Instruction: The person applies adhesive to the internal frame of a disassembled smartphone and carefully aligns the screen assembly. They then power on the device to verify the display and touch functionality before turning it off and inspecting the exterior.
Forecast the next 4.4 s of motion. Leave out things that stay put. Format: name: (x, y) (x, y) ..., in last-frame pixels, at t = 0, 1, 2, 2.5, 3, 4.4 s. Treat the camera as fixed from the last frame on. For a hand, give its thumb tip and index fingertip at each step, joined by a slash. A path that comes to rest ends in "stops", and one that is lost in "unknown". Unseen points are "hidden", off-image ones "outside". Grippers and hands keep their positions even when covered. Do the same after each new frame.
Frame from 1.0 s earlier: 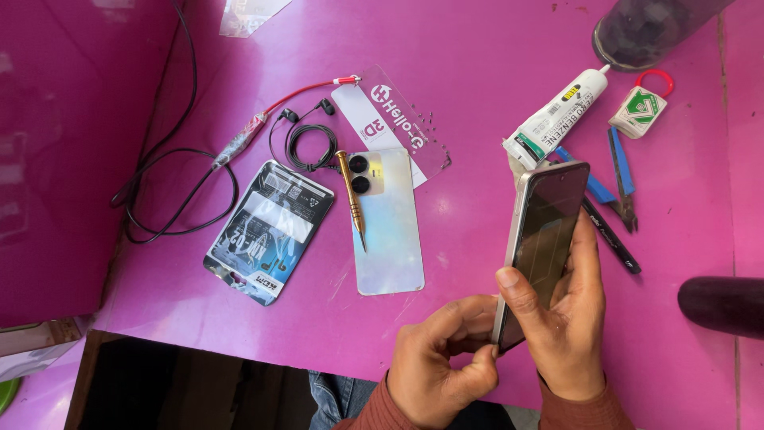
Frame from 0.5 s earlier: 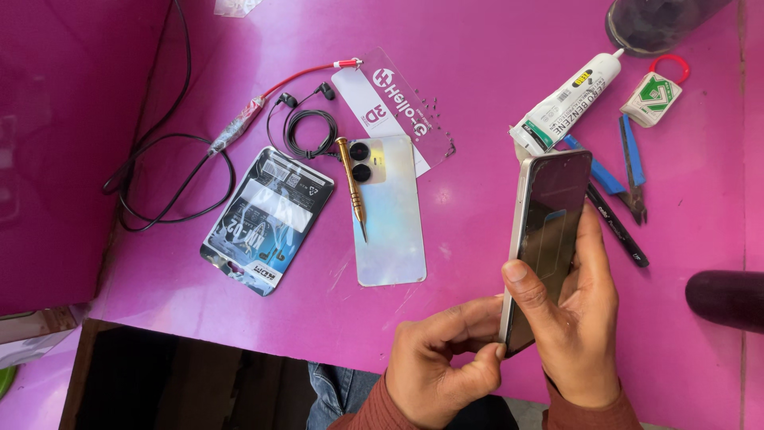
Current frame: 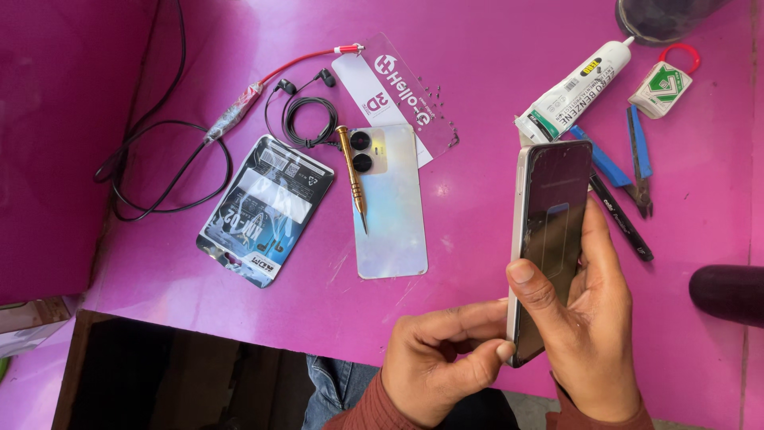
smartphone with back cover removed: (549, 248) (555, 245) (576, 240) (581, 240) (599, 250) (576, 305)
left hand: (502, 352)/(513, 306) (501, 353)/(519, 330) (502, 360)/(511, 329) (496, 346)/(500, 320) (503, 348)/(509, 320) (505, 346)/(510, 310)
right hand: (518, 265)/(564, 185) (511, 266)/(563, 170) (525, 265)/(604, 168) (522, 280)/(627, 189) (543, 294)/(638, 204) (520, 342)/(590, 270)

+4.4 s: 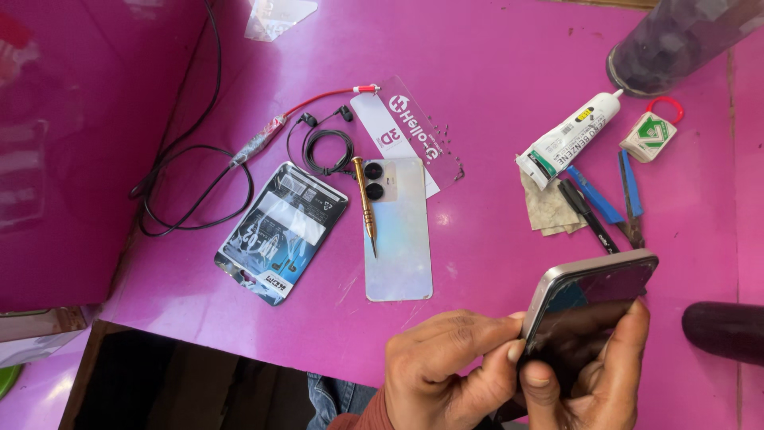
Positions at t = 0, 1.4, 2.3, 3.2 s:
smartphone with back cover removed: (583, 322) (605, 324) (595, 346) (539, 295)
left hand: (517, 356)/(522, 323) (442, 320)/(435, 301) (432, 300)/(431, 291) (527, 370)/(490, 295)
right hand: (529, 356)/(595, 292) (674, 389)/(556, 266) (668, 402)/(534, 272) (529, 314)/(561, 266)

